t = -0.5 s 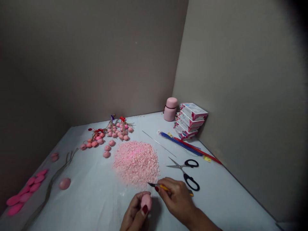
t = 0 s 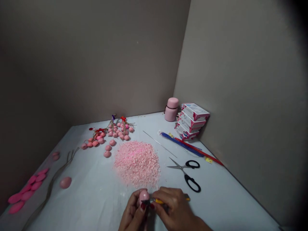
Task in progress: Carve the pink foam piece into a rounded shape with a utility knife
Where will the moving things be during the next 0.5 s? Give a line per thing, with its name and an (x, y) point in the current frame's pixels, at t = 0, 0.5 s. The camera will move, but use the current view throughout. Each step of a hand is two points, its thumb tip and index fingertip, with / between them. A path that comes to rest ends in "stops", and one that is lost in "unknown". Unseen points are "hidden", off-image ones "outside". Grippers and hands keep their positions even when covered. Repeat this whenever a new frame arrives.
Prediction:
yellow utility knife: (164, 201) (170, 188)
right hand: (152, 201)/(151, 205) (158, 184)/(158, 193)

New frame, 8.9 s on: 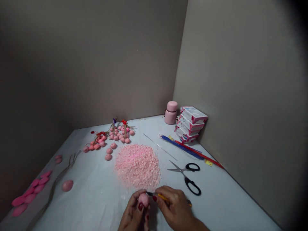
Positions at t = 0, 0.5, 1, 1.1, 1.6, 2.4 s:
right hand: (155, 194)/(154, 202) (152, 203)/(152, 210) (156, 192)/(155, 201) (154, 198)/(153, 205) (151, 204)/(152, 210) (156, 196)/(156, 206)

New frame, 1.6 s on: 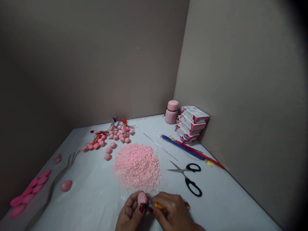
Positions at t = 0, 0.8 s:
right hand: (151, 206)/(152, 212) (156, 198)/(157, 208)

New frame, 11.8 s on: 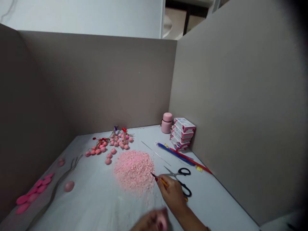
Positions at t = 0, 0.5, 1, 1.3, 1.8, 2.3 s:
yellow utility knife: (167, 185) (166, 184) (164, 187) (161, 190) (159, 192) (157, 198)
right hand: (158, 176)/(158, 184) (158, 178)/(157, 183) (154, 181)/(155, 189) (151, 185)/(152, 194) (148, 190)/(150, 198) (147, 199)/(149, 205)

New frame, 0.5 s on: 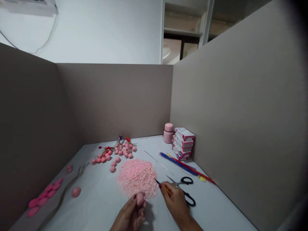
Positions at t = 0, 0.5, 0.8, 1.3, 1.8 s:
yellow utility knife: (168, 191) (167, 194) (163, 198) (162, 199) (159, 205)
left hand: (142, 197)/(144, 199) (141, 194)/(139, 201) (142, 193)/(141, 205) (142, 196)/(143, 205) (142, 198)/(144, 207)
right hand: (161, 183)/(160, 191) (157, 187)/(158, 197) (154, 192)/(155, 202) (151, 196)/(153, 205) (150, 205)/(152, 213)

